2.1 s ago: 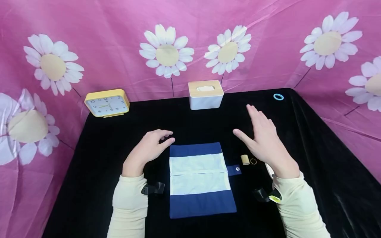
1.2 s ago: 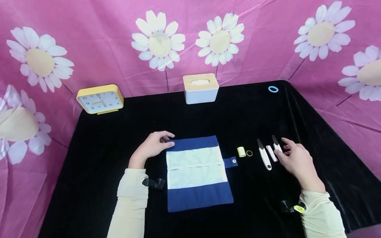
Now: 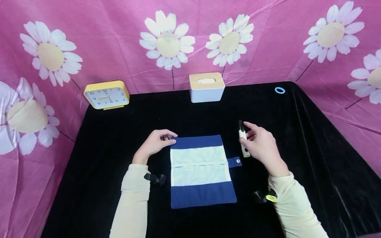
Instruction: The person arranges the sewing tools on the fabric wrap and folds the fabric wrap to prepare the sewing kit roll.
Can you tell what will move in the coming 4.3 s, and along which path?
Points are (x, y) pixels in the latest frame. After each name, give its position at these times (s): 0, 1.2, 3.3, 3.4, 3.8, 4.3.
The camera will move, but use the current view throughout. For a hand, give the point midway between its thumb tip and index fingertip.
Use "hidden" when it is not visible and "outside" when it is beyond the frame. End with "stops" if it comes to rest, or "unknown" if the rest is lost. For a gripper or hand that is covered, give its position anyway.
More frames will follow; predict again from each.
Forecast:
white thread snips with black tip: (243, 139) (221, 144) (221, 152) (221, 152) (222, 156) (223, 162)
right hand: (249, 130) (225, 138) (222, 140) (222, 141) (222, 145) (222, 151)

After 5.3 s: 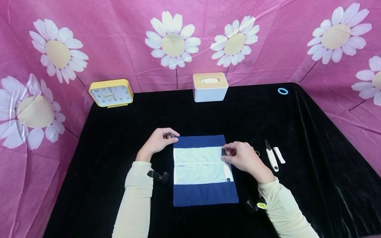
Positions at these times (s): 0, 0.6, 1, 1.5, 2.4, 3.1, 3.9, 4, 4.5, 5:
small white stick-shaped sewing tool: (279, 155) (279, 155) (279, 155) (279, 155) (280, 155) (278, 152) (231, 147) (227, 148) (216, 150) (213, 152)
right hand: (227, 156) (229, 158) (229, 159) (247, 148) (286, 153) (284, 149) (235, 145) (231, 146) (218, 147) (215, 149)

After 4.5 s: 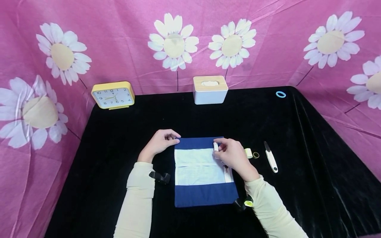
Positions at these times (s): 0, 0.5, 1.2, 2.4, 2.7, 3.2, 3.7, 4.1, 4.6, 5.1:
small white stick-shaped sewing tool: (217, 150) (214, 152) (213, 154) (212, 155) (212, 155) (213, 155) (213, 156) (213, 157) stops
right hand: (219, 148) (215, 149) (214, 152) (214, 154) (214, 154) (215, 154) (215, 155) stops

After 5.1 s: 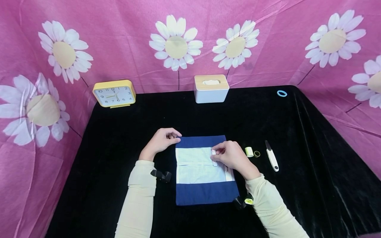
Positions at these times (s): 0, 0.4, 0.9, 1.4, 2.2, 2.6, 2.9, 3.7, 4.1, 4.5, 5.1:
white thread snips with black tip: (271, 156) (271, 156) (271, 156) (271, 156) (271, 157) (269, 157) (268, 156) (242, 146) (224, 147) (215, 145) (207, 143)
right hand: (216, 156) (216, 158) (218, 155) (244, 145) (275, 149) (274, 151) (273, 149) (246, 137) (229, 135) (219, 134) (210, 134)

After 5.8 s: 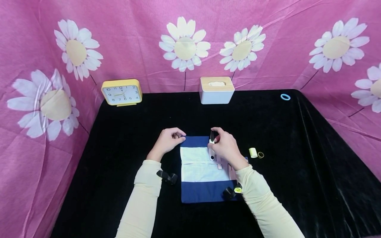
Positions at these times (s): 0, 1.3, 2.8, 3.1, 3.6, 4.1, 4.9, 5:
white thread snips with black tip: (212, 145) (212, 148) (212, 165) stops
right hand: (214, 137) (214, 141) (212, 154) (212, 155) (212, 157) (217, 150) (268, 151) (270, 153)

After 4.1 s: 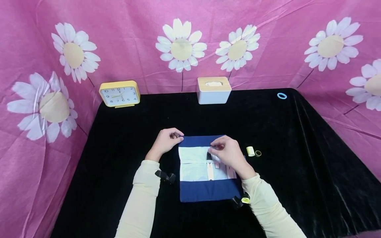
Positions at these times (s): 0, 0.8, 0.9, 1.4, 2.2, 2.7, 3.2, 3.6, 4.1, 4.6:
gold ring thimble: (258, 153) (258, 153) (258, 153) (258, 153) (259, 153) (260, 151) (258, 146) (255, 145) (248, 144) (238, 143)
right hand: (214, 149) (264, 149) (266, 151) (264, 153) (264, 154) (266, 151) (264, 147) (260, 146) (254, 145) (244, 144)

